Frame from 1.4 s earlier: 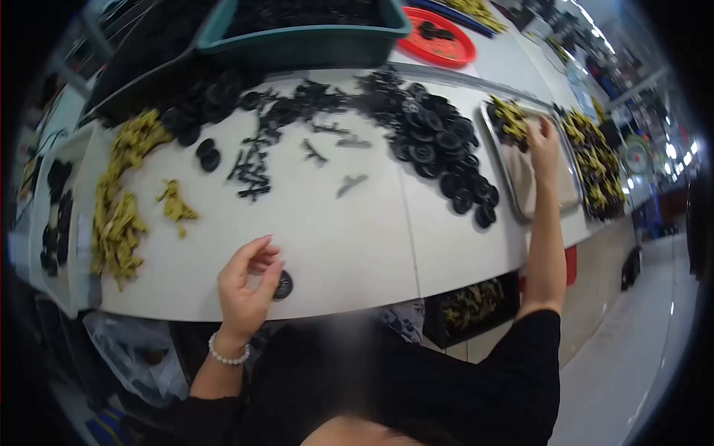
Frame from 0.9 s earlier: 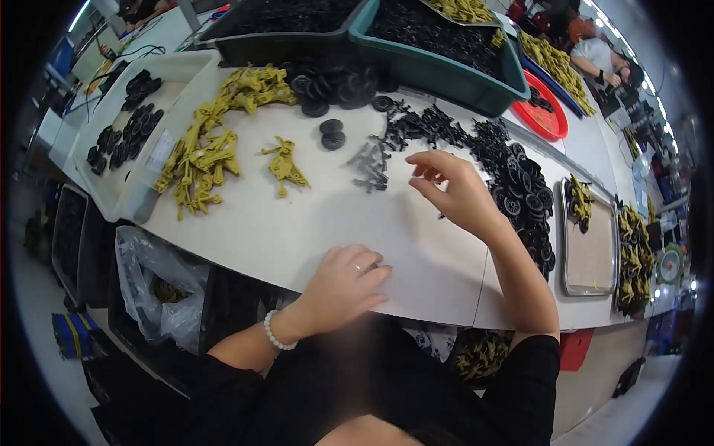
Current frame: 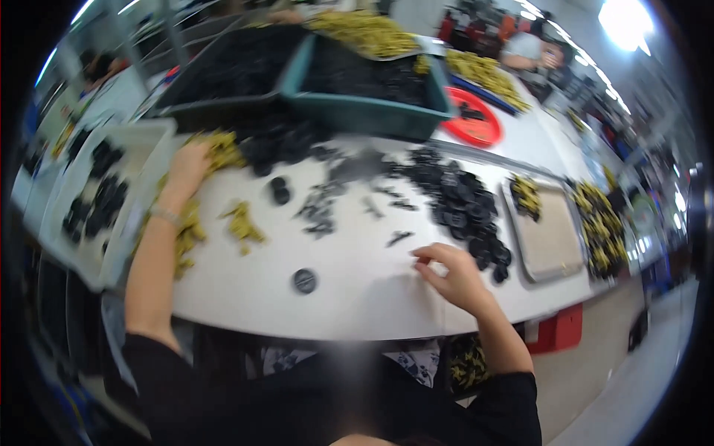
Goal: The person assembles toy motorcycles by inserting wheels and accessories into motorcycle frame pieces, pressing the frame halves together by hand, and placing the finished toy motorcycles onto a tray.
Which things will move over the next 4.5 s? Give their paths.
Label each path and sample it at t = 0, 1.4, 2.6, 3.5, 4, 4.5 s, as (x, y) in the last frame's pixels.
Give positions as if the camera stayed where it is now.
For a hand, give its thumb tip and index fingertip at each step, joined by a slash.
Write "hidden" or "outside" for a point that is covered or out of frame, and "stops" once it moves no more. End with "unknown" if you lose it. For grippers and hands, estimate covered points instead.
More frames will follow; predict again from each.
yellow motorcycle frame half: hidden (372, 296) (351, 304) (337, 276) (359, 271) (340, 278)
left hand: (206, 158)/(208, 153) (386, 283)/(392, 272) (379, 265)/(371, 273) (368, 251)/(378, 246) (376, 286)/(376, 269) (379, 321)/(388, 304)
right hand: (421, 267)/(417, 254) (389, 298)/(387, 266) (414, 294)/(423, 294) (423, 292)/(425, 281) (433, 218)/(435, 208) (418, 233)/(411, 224)

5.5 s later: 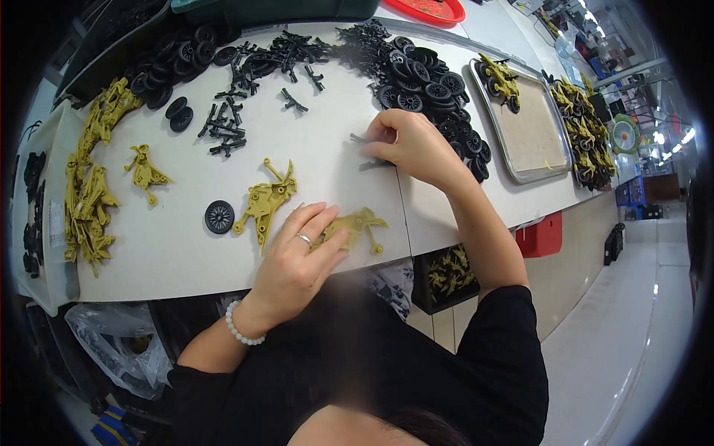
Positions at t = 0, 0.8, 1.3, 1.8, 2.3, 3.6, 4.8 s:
yellow motorcycle frame half: (351, 229) (345, 232) (346, 231) (345, 230) (343, 227) (341, 215) (340, 214)
black toy handlebar: (365, 139) (356, 207) (357, 206) (349, 209) (350, 203) (343, 191) (334, 193)
small black toy kickstand: hidden hidden hidden hidden hidden (392, 183) (355, 240)
right hand: (369, 148)/(378, 142) (366, 219)/(368, 203) (365, 209)/(363, 202) (361, 211)/(365, 199) (364, 203)/(362, 188) (399, 197)/(397, 190) (363, 246)/(368, 243)

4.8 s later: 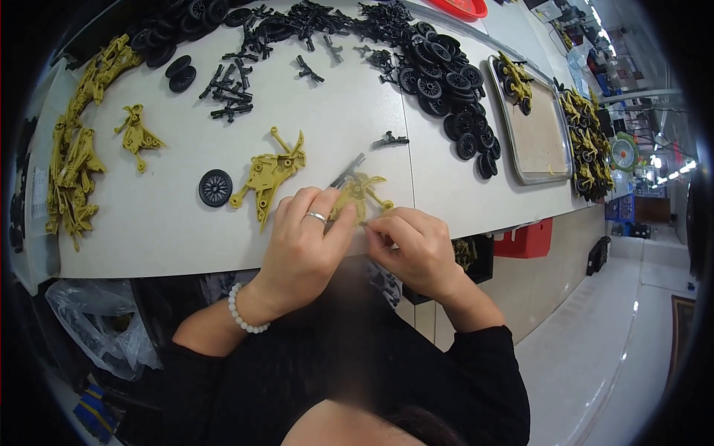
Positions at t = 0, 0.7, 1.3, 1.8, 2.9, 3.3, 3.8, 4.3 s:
yellow motorcycle frame half: (270, 174) (270, 174) (270, 174) (270, 174) (265, 157) (329, 201) (348, 201) (348, 199)
black toy wheel: (215, 187) (215, 187) (215, 187) (205, 192) (309, 225) (309, 225) (304, 223) (303, 222)
black toy wheel: hidden hidden (467, 145) (396, 209) (383, 212) (384, 219) (387, 211) (384, 212)
small black toy kickstand: (365, 224) (358, 226) (352, 227) stops
left hand: (340, 232)/(348, 203) (347, 229)/(350, 208) (309, 222)/(310, 190) (211, 209)/(196, 179) (262, 188)/(254, 154) (303, 211)/(318, 177) (327, 226)/(328, 179) (322, 222)/(325, 186)
right hand: (370, 232)/(376, 228) (370, 228)/(380, 233) (459, 153)/(474, 136) (399, 224)/(403, 187) (395, 211)/(400, 179) (380, 199)/(368, 155) (378, 203)/(378, 171) (369, 208)/(372, 173)

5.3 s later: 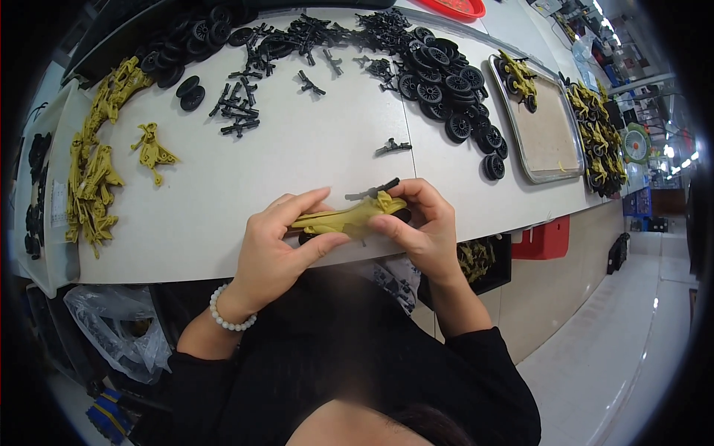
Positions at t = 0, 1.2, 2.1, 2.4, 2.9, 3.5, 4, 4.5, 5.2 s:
yellow motorcycle frame half: (348, 216) (349, 201) (333, 197) (341, 186) (454, 139) (520, 102) (532, 102) stops
yellow motorcycle frame half: (348, 222) (351, 208) (333, 209) (339, 197) (459, 144) (521, 104) (534, 104) stops
black toy wheel: (309, 239) (320, 244) hidden hidden (420, 163) hidden hidden hidden hidden
black toy wheel: (399, 216) (393, 214) (382, 199) (386, 187) (501, 143) (536, 120) (541, 124) stops
black toy handlebar: (373, 190) (351, 173) (289, 185) (305, 176) hidden hidden hidden hidden hidden
small black toy kickstand: hidden (368, 238) (369, 223) (369, 217) hidden hidden hidden hidden hidden
yellow motorcycle frame half: hidden hidden hidden hidden hidden hidden hidden (105, 172) (147, 133)
yellow motorcycle frame half: hidden hidden hidden hidden hidden hidden hidden (114, 168) (158, 131)
left hand: (339, 238)/(329, 197) (342, 220)/(342, 205) (328, 223)/(331, 193) (339, 222)/(342, 198) (345, 226)/(337, 173) (322, 225)/(316, 184) (249, 198)/(232, 164) (119, 177)/(101, 155) (159, 149)/(146, 113)
right hand: (369, 220)/(379, 193) (372, 196)/(363, 188) (343, 230)/(344, 202) (367, 225)/(371, 176) (493, 143)/(485, 128) (536, 111)/(531, 115) (474, 115)/(477, 89) (383, 147)/(373, 128) (386, 147)/(378, 127)

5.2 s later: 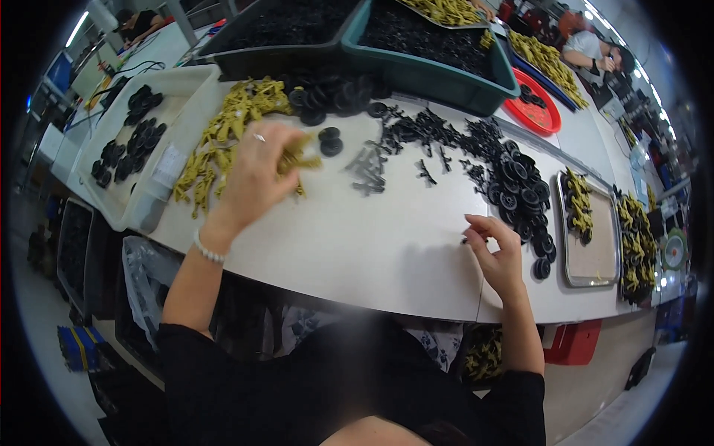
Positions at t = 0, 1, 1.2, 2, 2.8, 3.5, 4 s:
yellow motorcycle frame half: (292, 156) (421, 266) (421, 266) (384, 243) (414, 280) (431, 282) (428, 286)
yellow motorcycle frame half: (298, 158) (432, 268) (431, 270) (456, 267) (445, 220) (449, 208) (449, 208)
left hand: (296, 173)/(300, 141) (426, 289)/(439, 239) (426, 292)/(440, 253) (403, 259)/(402, 227) (423, 272)/(436, 266) (411, 302)/(422, 267) (409, 300)/(421, 270)
right hand: (468, 234)/(466, 218) (432, 287)/(441, 253) (425, 294)/(429, 264) (465, 270)/(462, 264) (469, 207)/(466, 198) (482, 235)/(479, 224) (473, 244)/(480, 239)

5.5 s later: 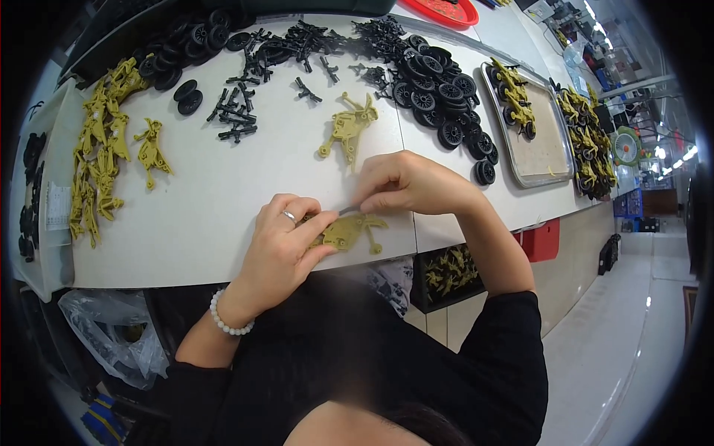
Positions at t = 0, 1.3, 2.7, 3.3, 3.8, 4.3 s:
black toy handlebar: (351, 209) (353, 209) (358, 197) (348, 190) (343, 189) (340, 189)
small black toy kickstand: hidden hidden (355, 66) (405, 203) (364, 240) (360, 243)
right hand: (366, 211)/(355, 201) (365, 213)/(362, 204) (357, 69)/(363, 60) (410, 207)/(407, 195) (369, 247)/(367, 235) (367, 251)/(364, 240)

